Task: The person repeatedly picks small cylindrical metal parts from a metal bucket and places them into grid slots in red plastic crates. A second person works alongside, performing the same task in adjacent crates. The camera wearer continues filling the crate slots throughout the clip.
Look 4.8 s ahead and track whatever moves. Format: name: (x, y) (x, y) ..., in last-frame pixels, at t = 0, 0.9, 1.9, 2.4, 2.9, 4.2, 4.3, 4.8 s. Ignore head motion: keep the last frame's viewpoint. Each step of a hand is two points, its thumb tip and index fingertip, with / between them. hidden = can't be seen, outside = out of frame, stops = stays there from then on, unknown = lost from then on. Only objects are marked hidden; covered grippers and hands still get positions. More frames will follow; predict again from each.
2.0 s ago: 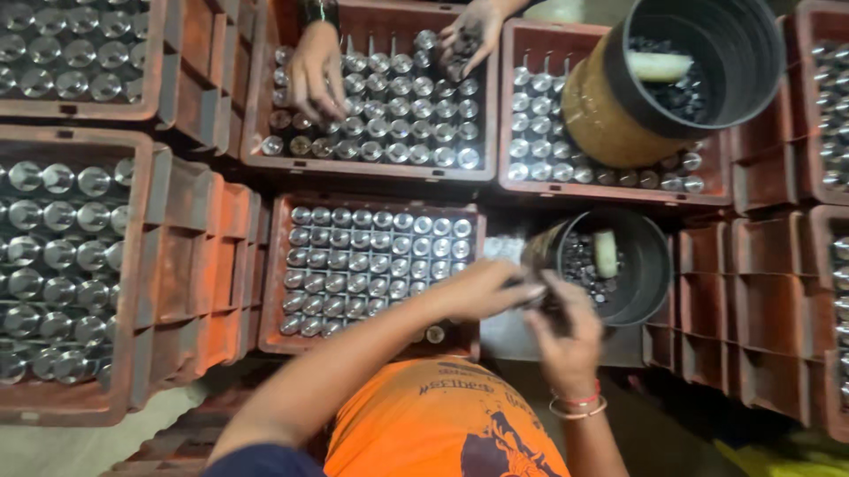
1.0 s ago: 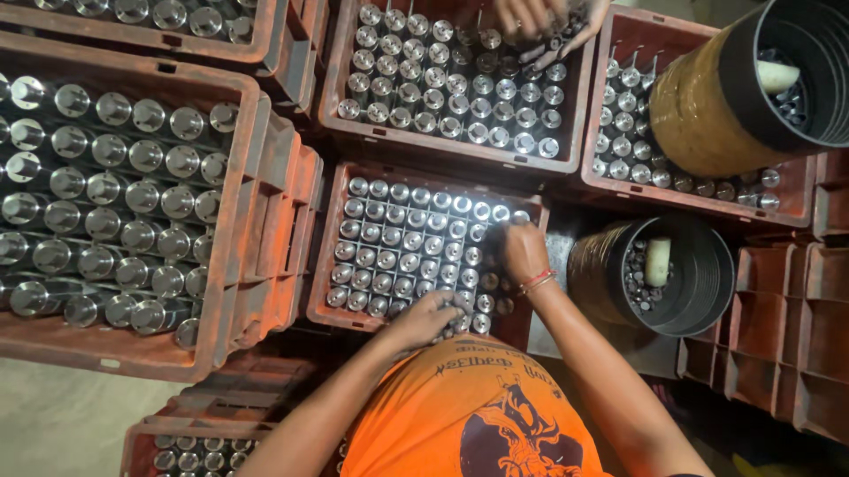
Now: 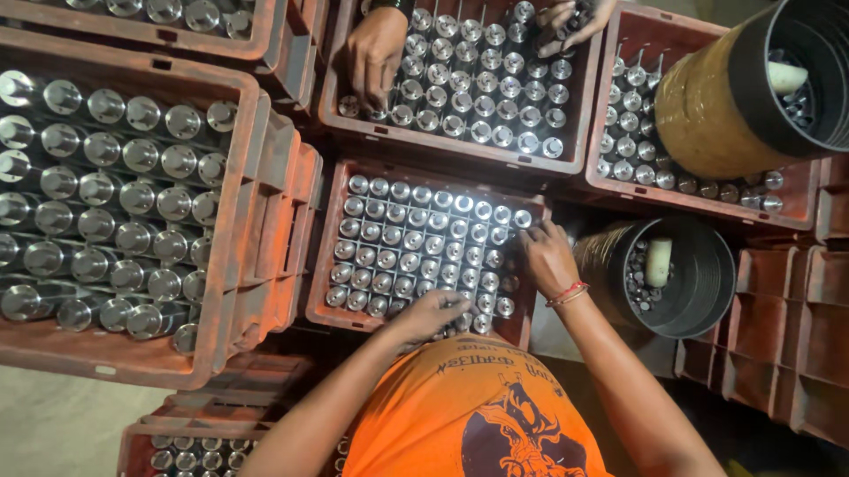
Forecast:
handful of small dark metal parts: (455, 318) (473, 314) (464, 317) (458, 317) (461, 313) (438, 317) (437, 320) (442, 310)
left hand: (474, 305)/(479, 307) (482, 303)/(484, 295) (483, 323)/(477, 326) (471, 310)/(469, 306) (473, 296)/(475, 308) (457, 296)/(458, 303) (448, 297)/(456, 298) (454, 299)/(454, 293)
right hand: (527, 248)/(520, 233) (482, 323)/(480, 292) (524, 271)/(520, 261) (512, 268)/(514, 256) (503, 272)/(502, 263) (487, 270)/(478, 256) (483, 264)/(474, 255) (459, 294)/(457, 278)

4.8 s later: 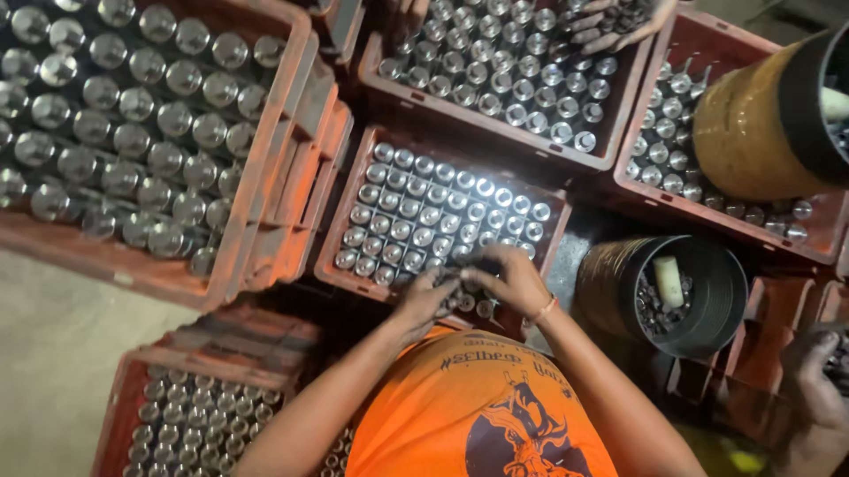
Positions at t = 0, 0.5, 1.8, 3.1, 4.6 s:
handful of small dark metal parts: (446, 291) (438, 317) (452, 319) (383, 274) (357, 286)
left hand: (460, 282)/(460, 277) (432, 292)/(444, 303) (459, 296)/(462, 300) (396, 249)/(409, 252) (355, 262)/(370, 262)
right hand: (466, 277)/(467, 261) (474, 243)/(461, 238) (455, 222)/(448, 215) (431, 214)/(433, 208) (363, 215)/(355, 212)

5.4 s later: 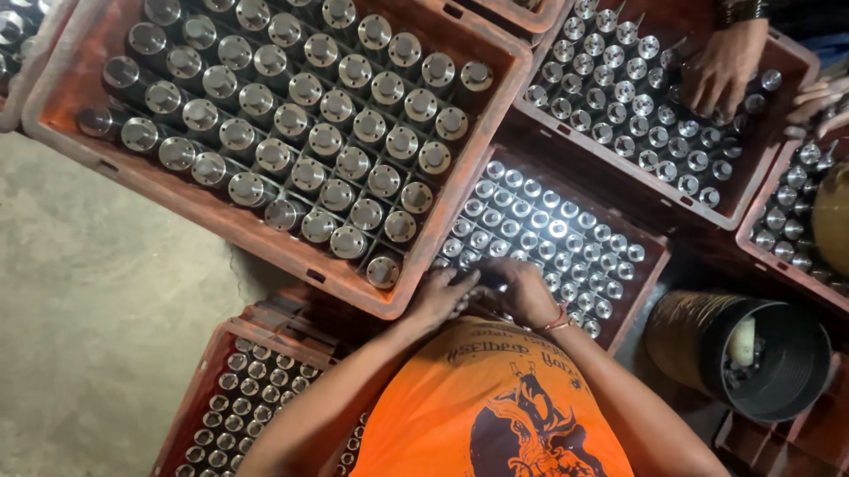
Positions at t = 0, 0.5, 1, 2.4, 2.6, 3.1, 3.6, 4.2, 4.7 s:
handful of small dark metal parts: (463, 288) (454, 308) (449, 310) (453, 304) (459, 291) (465, 304) (462, 296) (482, 302) (476, 291)
left hand: (477, 273)/(472, 285) (468, 279)/(471, 288) (457, 292)/(472, 299) (464, 279)/(467, 284) (465, 269)/(468, 271) (481, 280)/(484, 293) (476, 281)/(475, 288) (501, 285)/(498, 296) (497, 285)/(487, 296)
right hand: (481, 292)/(476, 265) (553, 238)/(548, 227) unknown

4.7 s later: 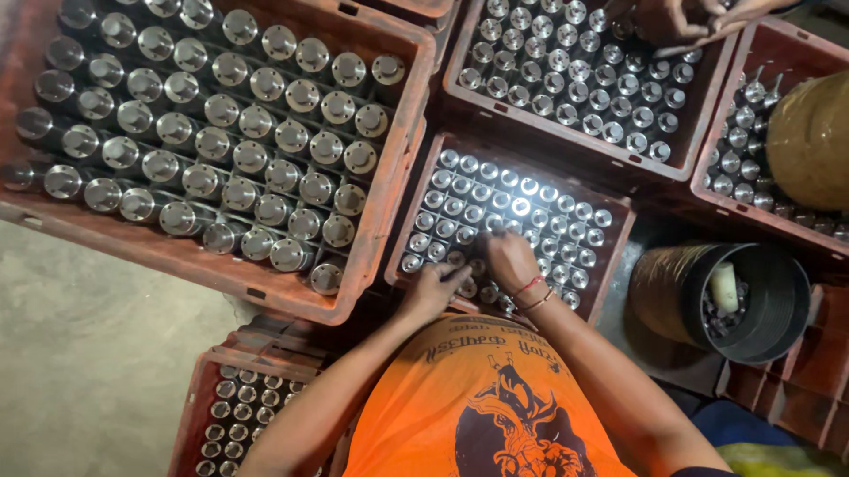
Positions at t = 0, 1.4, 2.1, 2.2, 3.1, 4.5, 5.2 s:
handful of small dark metal parts: (452, 280) (465, 283) (477, 298) (475, 299) (498, 305) (504, 306) (478, 306)
left hand: (471, 270)/(464, 283) (481, 274)/(479, 285) (483, 297)/(493, 299) (478, 297)/(489, 299) (511, 291)/(510, 280) (515, 291)/(520, 280) (479, 302)/(490, 301)
right hand: (487, 246)/(482, 236) (514, 256)/(507, 242) (530, 276)/(524, 263) (527, 271)/(519, 262) (534, 294)/(535, 280) (519, 308)/(524, 287) (558, 287)/(561, 276)

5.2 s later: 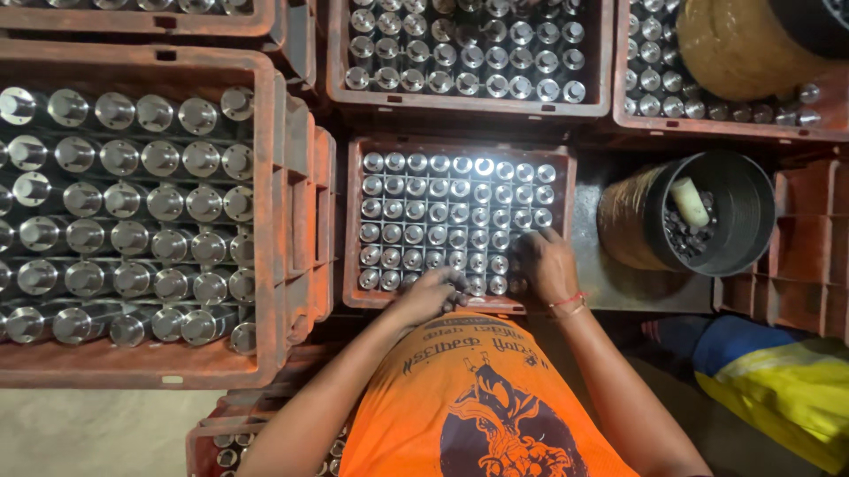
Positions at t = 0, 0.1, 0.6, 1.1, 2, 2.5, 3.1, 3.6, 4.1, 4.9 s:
handful of small dark metal parts: (455, 294) (450, 293) (472, 288) (474, 284) (467, 284) (495, 307) (489, 300) (506, 291) (474, 299) (493, 290)
left hand: (455, 290)/(466, 285) (451, 287)/(460, 283) (481, 274)/(481, 269) (483, 269)/(482, 273) (471, 271)/(477, 281) (507, 307)/(501, 293) (495, 297)/(505, 294) (514, 281)/(502, 263) (477, 284)/(480, 288) (498, 278)/(487, 269)
right hand: (525, 252)/(524, 240) (523, 253)/(523, 243) (491, 282)/(492, 260) (524, 263)/(529, 250) (548, 246)/(545, 239) (528, 300)/(527, 289) (546, 267)/(545, 262) (532, 289)/(526, 274) (524, 268)/(523, 261) (507, 283)/(498, 275)

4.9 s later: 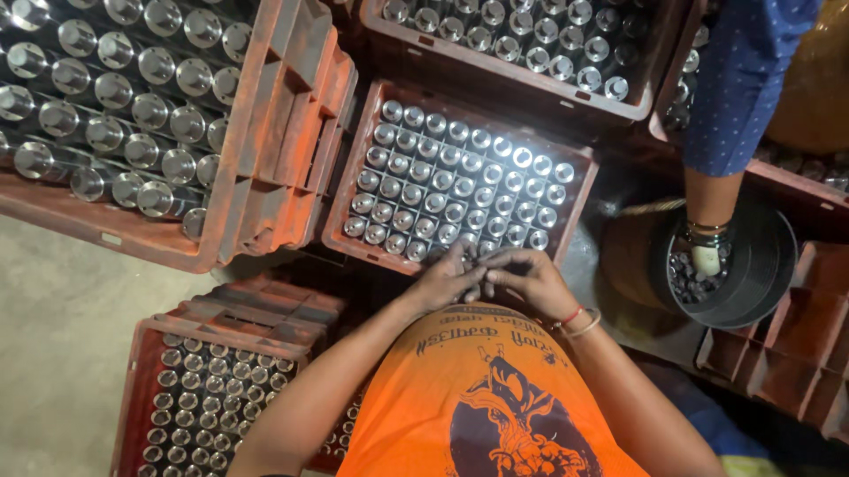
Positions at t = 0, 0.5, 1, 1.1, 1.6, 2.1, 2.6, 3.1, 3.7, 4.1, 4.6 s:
handful of small dark metal parts: (475, 278) (452, 286) (438, 265) (441, 264) (450, 260) (440, 258) (434, 252) (441, 243) (397, 225) (446, 216) hidden
left hand: (483, 267)/(475, 256) (452, 283)/(460, 279) (455, 266)/(452, 263) (460, 268)/(459, 261) (466, 261)/(458, 256) (443, 265)/(443, 257) (445, 248)/(438, 240) (454, 227)/(446, 221) (414, 223)/(404, 216) (467, 215)/(458, 209) outside
right hand: (490, 274)/(483, 263) (489, 264)/(493, 251) (479, 264)/(480, 248) (485, 255)/(485, 246) (465, 263)/(478, 250) (466, 269)/(468, 249) (452, 260)/(456, 235) (450, 252)/(454, 232) (439, 262)/(444, 243) (451, 245)/(444, 223) (732, 278)/(744, 275)

